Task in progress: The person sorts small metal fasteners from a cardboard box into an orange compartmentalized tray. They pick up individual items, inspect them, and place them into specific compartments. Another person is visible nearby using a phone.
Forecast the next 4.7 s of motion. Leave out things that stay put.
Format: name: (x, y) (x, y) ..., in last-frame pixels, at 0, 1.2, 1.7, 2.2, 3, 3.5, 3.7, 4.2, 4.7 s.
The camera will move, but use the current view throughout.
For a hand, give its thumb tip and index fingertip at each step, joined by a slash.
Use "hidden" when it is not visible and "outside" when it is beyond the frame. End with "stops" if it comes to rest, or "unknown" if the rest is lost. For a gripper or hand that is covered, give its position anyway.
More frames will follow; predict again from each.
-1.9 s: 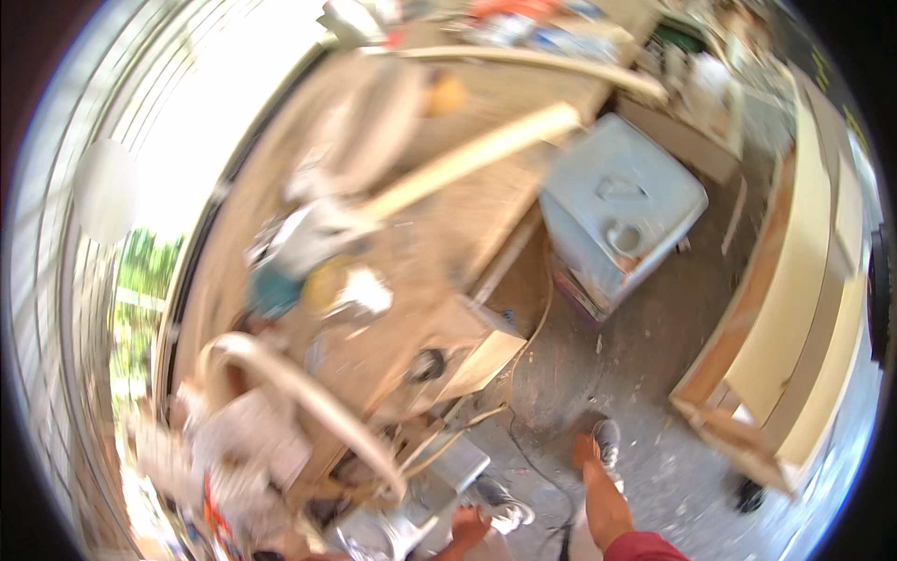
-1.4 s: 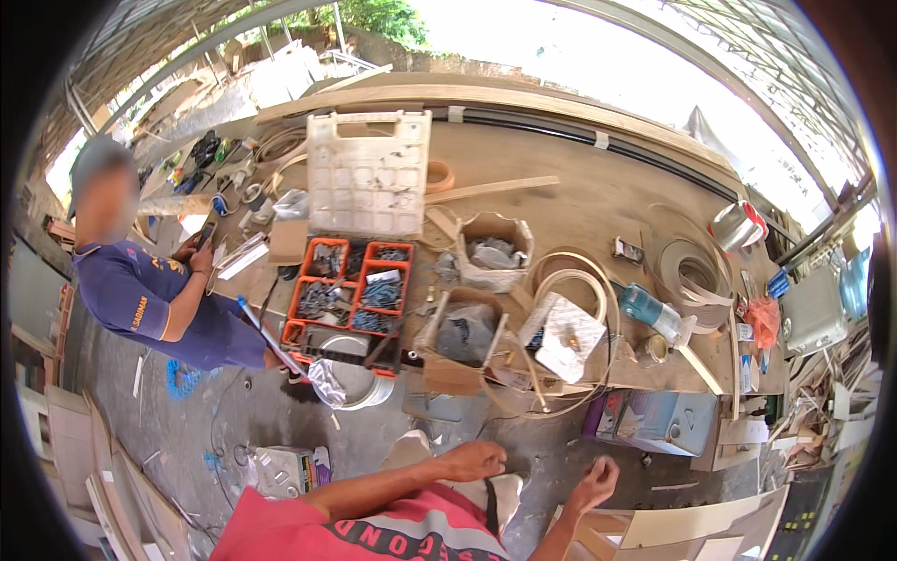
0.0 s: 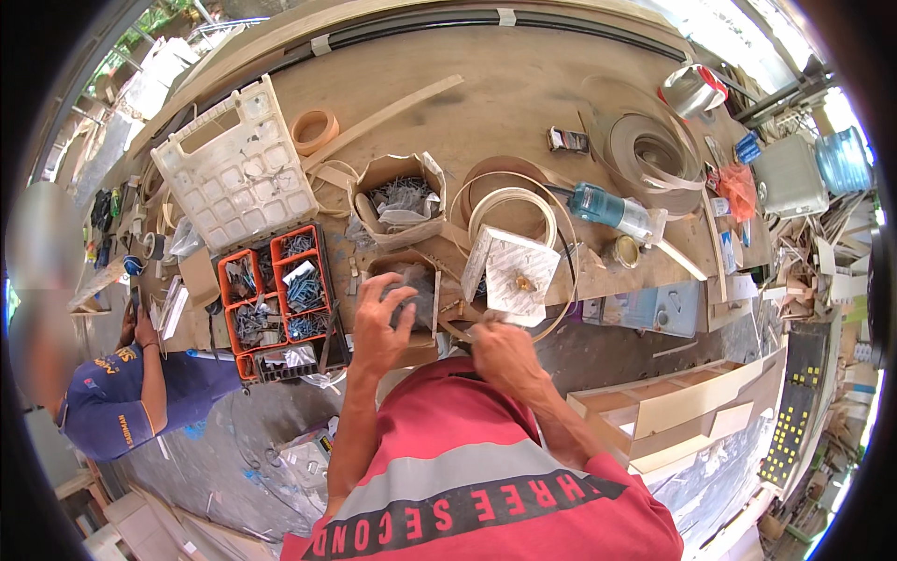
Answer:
small white cardboard box of screws: (510, 275) (531, 252) (457, 89) (433, 132) (421, 130) stops
bunch of bluish screws: hidden hidden hidden hidden hidden hidden (447, 134) (446, 130) (341, 170)
left hand: (409, 308)/(410, 293) (500, 241)/(483, 193) (432, 102)/(413, 74) (300, 151)/(303, 129) (367, 457)/(366, 456) (360, 443)/(364, 442) (348, 435)/(352, 434) (332, 433)/(337, 432) (337, 431)/(342, 431)
right hand: (484, 347)/(478, 336) (505, 276)/(507, 238) (448, 124)/(442, 95) (449, 138)/(442, 135) (460, 148)/(450, 142) (457, 143)/(442, 137) (447, 143)/(440, 129) (443, 137)/(433, 123) (343, 180)/(330, 170)

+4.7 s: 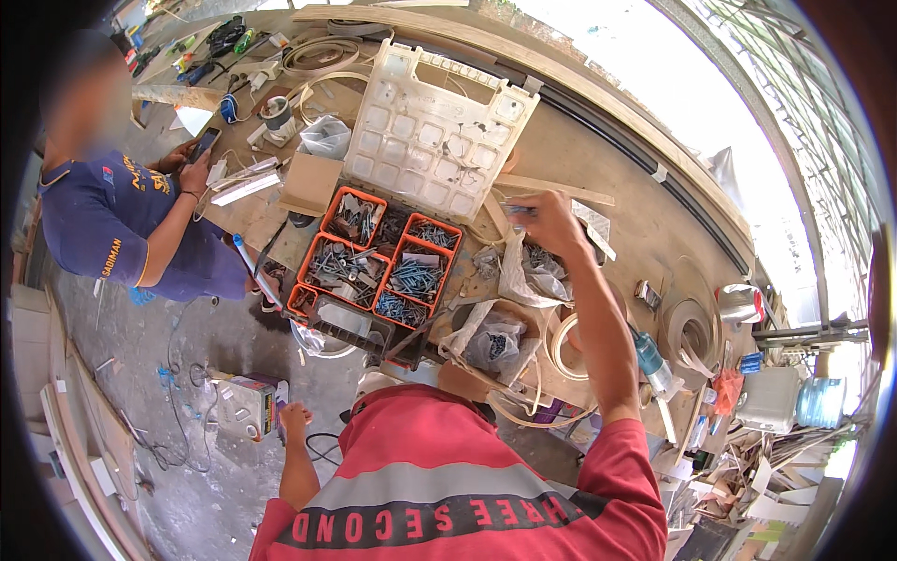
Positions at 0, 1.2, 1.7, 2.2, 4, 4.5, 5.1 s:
bunch of bluish screws: (520, 210) (437, 233) hidden hidden hidden hidden hidden
left hand: (297, 401)/(301, 404) (297, 388)/(300, 391) (293, 384)/(296, 386) (290, 380)/(293, 381) (289, 428)/(291, 432) (277, 333)/(278, 328) (283, 298)/(288, 292)
right hand: (517, 219)/(510, 203) (450, 242)/(439, 229) (448, 240)/(439, 229) (450, 242)/(438, 232) (581, 202)/(583, 204) (522, 222)/(525, 207) (385, 238)/(397, 224)

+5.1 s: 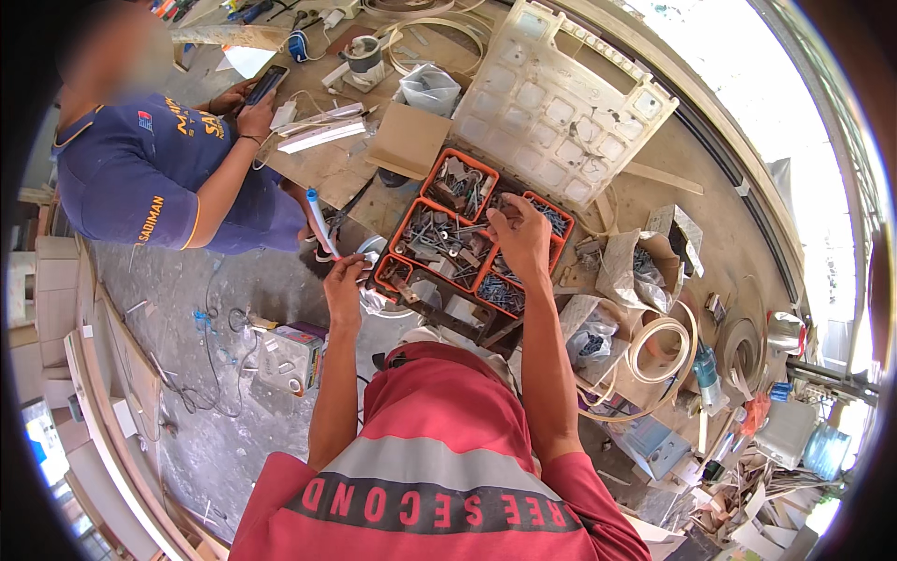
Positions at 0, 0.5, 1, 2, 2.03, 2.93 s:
small metal fastener: (495, 208) (414, 274) (376, 246) hidden hidden hidden
left hand: (359, 262)/(364, 256) (403, 303)/(404, 280) (376, 252)/(374, 247) (362, 183)/(362, 179) (355, 183)/(354, 177) (386, 195)/(382, 180)
right hand: (493, 214)/(503, 199) (428, 271)/(430, 251) (499, 220)/(511, 210) (588, 367)/(597, 360) (590, 365)/(599, 358) (679, 252)/(682, 238)

